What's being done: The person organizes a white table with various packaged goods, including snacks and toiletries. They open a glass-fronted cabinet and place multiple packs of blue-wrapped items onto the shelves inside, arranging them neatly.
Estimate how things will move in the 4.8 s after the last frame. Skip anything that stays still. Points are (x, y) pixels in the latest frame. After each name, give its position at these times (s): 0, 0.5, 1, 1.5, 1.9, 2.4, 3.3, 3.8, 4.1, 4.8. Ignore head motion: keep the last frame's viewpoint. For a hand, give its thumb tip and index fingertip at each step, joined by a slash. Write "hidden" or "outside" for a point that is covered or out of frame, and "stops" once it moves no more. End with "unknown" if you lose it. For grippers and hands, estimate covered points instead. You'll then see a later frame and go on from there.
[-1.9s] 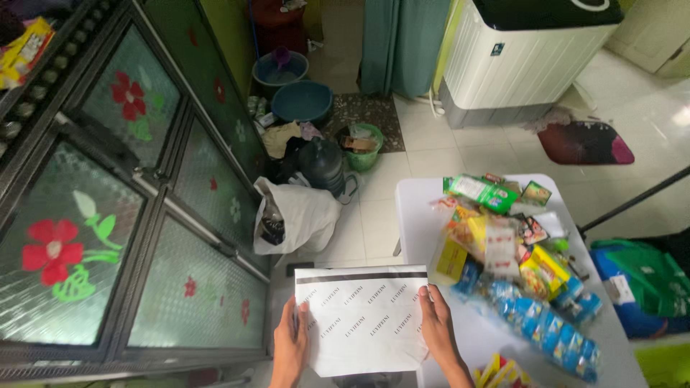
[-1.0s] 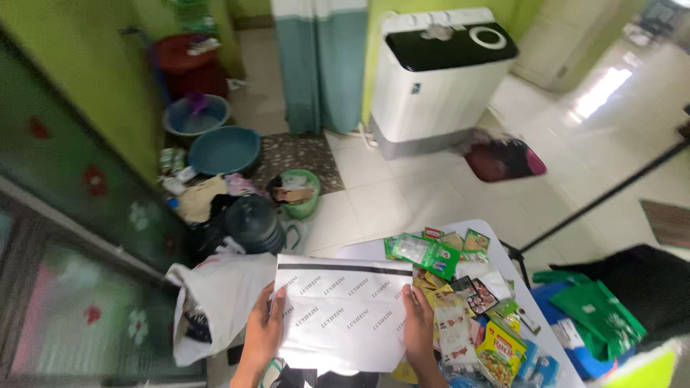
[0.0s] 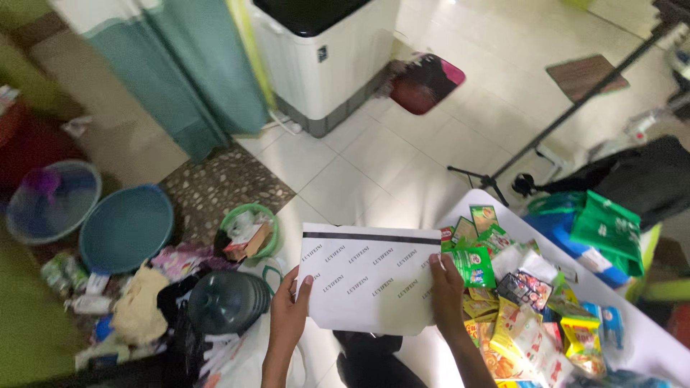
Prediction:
white printed tote bag with black stripe: (370, 279) (463, 237) (493, 235) (536, 197) (572, 152) (588, 110) outside outside outside outside
left hand: (309, 278)/(305, 266) (390, 225)/(386, 218) (428, 205)/(422, 203) (483, 178)/(476, 182) (514, 148)/(506, 150) (523, 114)/(524, 129) (630, 149)/(674, 158) (680, 181)/outside outside (685, 244)/outside
right hand: (434, 257)/(425, 259) (507, 275)/(500, 273) (511, 306)/(524, 302) (531, 286)/(546, 288) (553, 255)/(569, 267) (542, 230)/(558, 253) (674, 189)/(674, 196) (669, 244)/(680, 260) (657, 267)/(663, 276) (652, 270)/(654, 281)

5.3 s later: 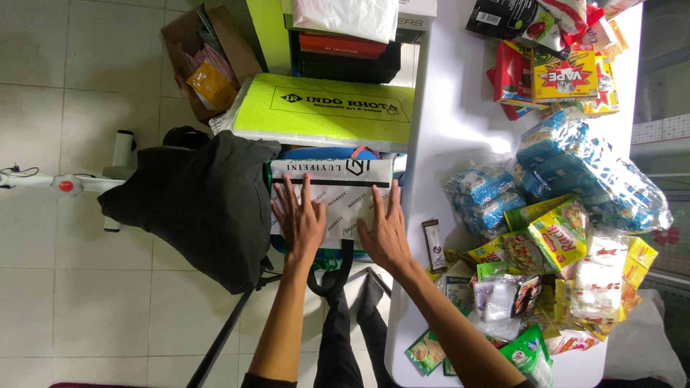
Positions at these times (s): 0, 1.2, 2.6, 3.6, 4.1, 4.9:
white printed tote bag with black stripe: (334, 199) (334, 221) outside hidden hidden hidden
left hand: (322, 202)/(305, 175) (360, 232)/(351, 211) outside outside outside outside
right hand: (360, 223)/(377, 186) (368, 260)/(379, 236) outside outside outside outside

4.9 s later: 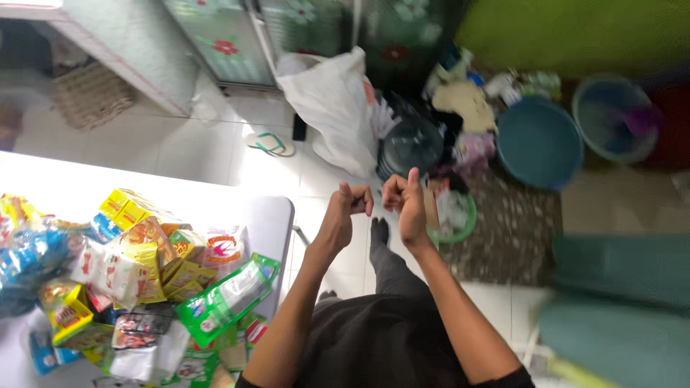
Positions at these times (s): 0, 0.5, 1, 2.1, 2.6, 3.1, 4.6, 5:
left hand: (339, 184)/(362, 214) (330, 140)/(359, 144) (296, 67)/(322, 78) outside outside outside outside outside
right hand: (419, 171)/(393, 199) (401, 116)/(377, 133) (350, 59)/(346, 55) outside outside outside outside outside

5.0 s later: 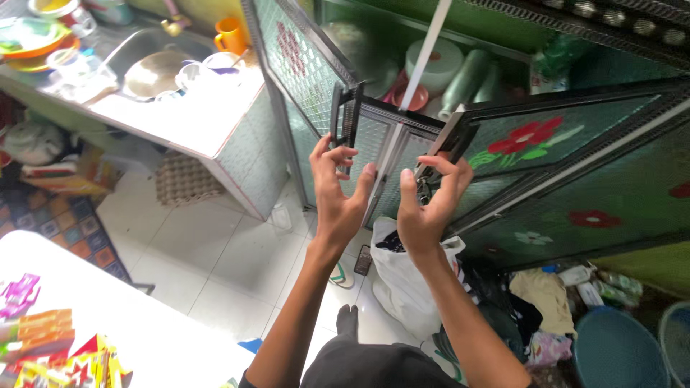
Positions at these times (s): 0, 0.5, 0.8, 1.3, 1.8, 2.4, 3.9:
glass cabinet door with red flower: (302, 70) (270, 93) (271, 117) stops
glass cabinet door with red flower and silver edge strip: (539, 138) (557, 161) (581, 170) (607, 204) (636, 214) (653, 199) (671, 203)
left hand: (370, 167)/(352, 151) (358, 201)/(325, 178) (449, 243)/(439, 219) (587, 316)/(585, 302) (681, 357)/(674, 344) outside (569, 266)/(566, 256)
right hand: (407, 175)/(422, 163) (439, 220)/(449, 215) (481, 263)/(495, 260) (587, 334)/(615, 333) (687, 373)/outside outside (572, 266)/(571, 258)

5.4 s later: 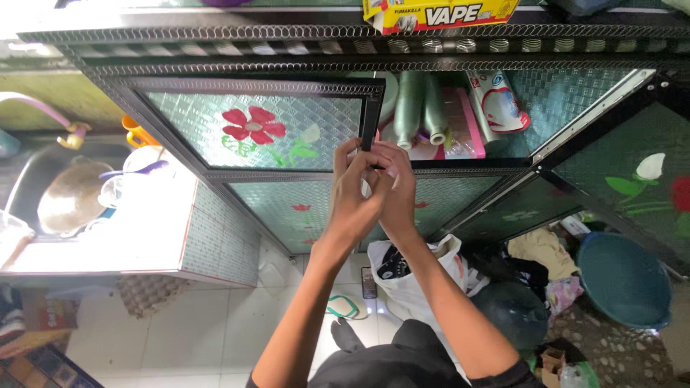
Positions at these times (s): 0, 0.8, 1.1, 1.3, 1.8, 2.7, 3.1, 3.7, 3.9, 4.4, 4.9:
glass cabinet door with red flower: (262, 129) (259, 178) (264, 210) (261, 241) (215, 278) (130, 287) (127, 262) (138, 242) (139, 239) (117, 247) (117, 247)
left hand: (388, 174)/(381, 161) (387, 229)/(377, 217) (392, 274)/(378, 260) (384, 299)/(366, 289) (339, 373)/(310, 370) outside outside outside outside outside outside
right hand: (366, 172)/(370, 150) (366, 211)/(364, 190) (368, 245)/(353, 240) (357, 288)/(338, 271) (305, 354)/(296, 338) outside outside outside/(83, 385) outside/(91, 383) (138, 386)/(116, 362) outside/(167, 382)

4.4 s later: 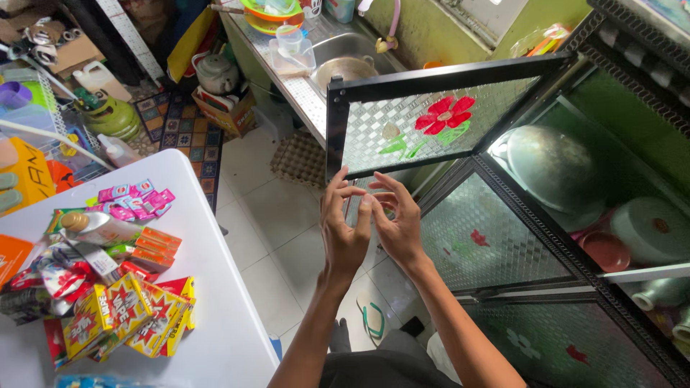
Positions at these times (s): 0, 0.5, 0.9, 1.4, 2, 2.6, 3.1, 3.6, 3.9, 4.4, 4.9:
large plastic pack of blue-wrapped items: (97, 382) (97, 382) (97, 382) (97, 382) (97, 382) (97, 382) (97, 382) (97, 382) (97, 382) (126, 386) (128, 381)
left hand: (366, 200)/(363, 195) (401, 244)/(396, 217) (509, 371)/(474, 299) outside outside outside outside outside outside outside outside
right hand: (369, 200)/(376, 174) (399, 240)/(383, 218) (494, 297)/(454, 259) (488, 363)/(466, 333) outside outside outside outside outside outside/(182, 375) outside/(165, 382)

